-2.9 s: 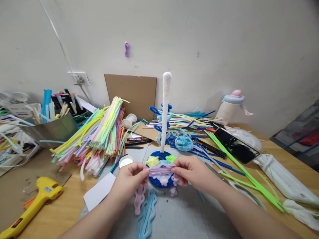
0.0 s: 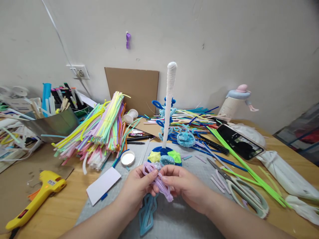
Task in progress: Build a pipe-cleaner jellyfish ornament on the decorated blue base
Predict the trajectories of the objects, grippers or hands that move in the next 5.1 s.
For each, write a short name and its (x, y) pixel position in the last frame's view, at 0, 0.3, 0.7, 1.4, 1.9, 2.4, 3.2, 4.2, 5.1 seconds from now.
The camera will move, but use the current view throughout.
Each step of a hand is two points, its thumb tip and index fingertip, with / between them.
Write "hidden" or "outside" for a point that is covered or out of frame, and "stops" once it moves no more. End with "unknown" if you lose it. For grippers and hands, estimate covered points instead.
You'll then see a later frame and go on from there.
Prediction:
lilac wavy pipe-cleaner piece: (158, 181) (159, 182) (156, 177) (152, 174) (153, 177) (152, 175) (150, 172) (154, 174) (157, 178)
left hand: (161, 170)/(159, 176) (161, 171)/(159, 176) (163, 173)/(160, 174) (162, 173)/(161, 177) (162, 174)/(160, 177) (162, 174)/(159, 178) (160, 171)/(157, 176) (155, 165)/(154, 171) (162, 172)/(159, 175)

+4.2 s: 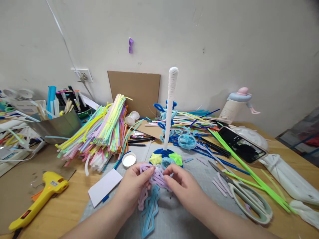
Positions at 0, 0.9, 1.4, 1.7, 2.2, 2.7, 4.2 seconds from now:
lilac wavy pipe-cleaner piece: (156, 176) (159, 180) (155, 180) (155, 177) (151, 173) (151, 177) (187, 141)
left hand: (156, 167)/(155, 173) (164, 174)/(160, 177) (162, 177)/(159, 180) (158, 170)/(155, 170) (145, 158)/(143, 159) (147, 160)/(145, 162) (141, 155)/(142, 157)
right hand: (164, 178)/(165, 180) (163, 180)/(163, 184) (162, 185)/(159, 190) (160, 185)/(162, 184) (156, 186)/(161, 189) (153, 195)/(159, 197) (180, 150)/(182, 153)

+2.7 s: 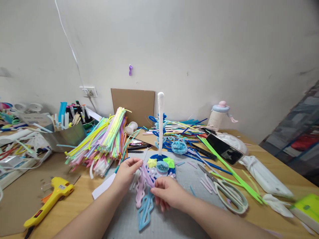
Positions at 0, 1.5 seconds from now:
lilac wavy pipe-cleaner piece: (148, 176) (178, 146)
right hand: (149, 191)/(154, 194) (172, 154)/(175, 157)

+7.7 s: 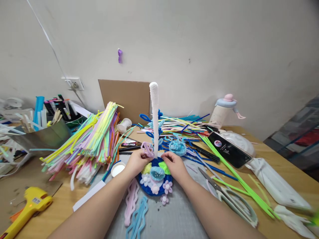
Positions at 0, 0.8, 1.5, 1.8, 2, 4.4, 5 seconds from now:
yellow hot glue gun: (34, 202) (34, 202) (34, 202) (34, 202) (34, 202) (275, 198) (209, 179)
right hand: (163, 157)/(161, 159) (163, 157)/(161, 158) (164, 156)/(161, 157) (165, 155)/(160, 155) (125, 198)/(114, 195) (258, 202)/(243, 184) (204, 178)/(197, 178)

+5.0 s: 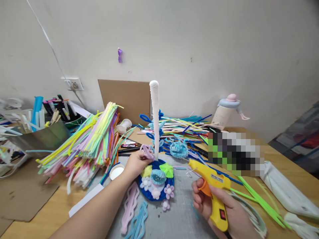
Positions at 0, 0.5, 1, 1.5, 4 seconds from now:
lilac wavy pipe-cleaner piece: (147, 151) (148, 151) (147, 153) (147, 152) (158, 172)
left hand: (154, 161)/(155, 158) (153, 161)/(155, 159) (153, 161)/(154, 158) (153, 161)/(154, 159) (175, 180)/(166, 186)
right hand: (208, 184)/(201, 183) (202, 185)/(196, 186) (203, 183)/(197, 182) (198, 183)/(194, 182) unknown

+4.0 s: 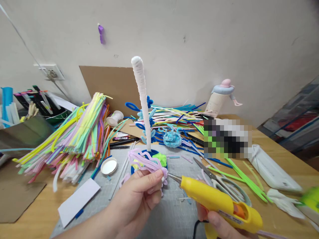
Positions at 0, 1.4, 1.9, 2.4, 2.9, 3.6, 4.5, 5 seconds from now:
lilac wavy pipe-cleaner piece: (147, 163) (145, 163) (128, 146) (133, 143) (136, 144) stops
yellow hot glue gun: hidden hidden hidden (207, 194) (208, 178) (207, 177) (203, 177) (195, 174)
left hand: (164, 170)/(155, 177) (162, 169)/(155, 177) (149, 154)/(144, 159) (142, 149)/(142, 149) (143, 150)/(145, 149) (145, 150)/(147, 149) stops

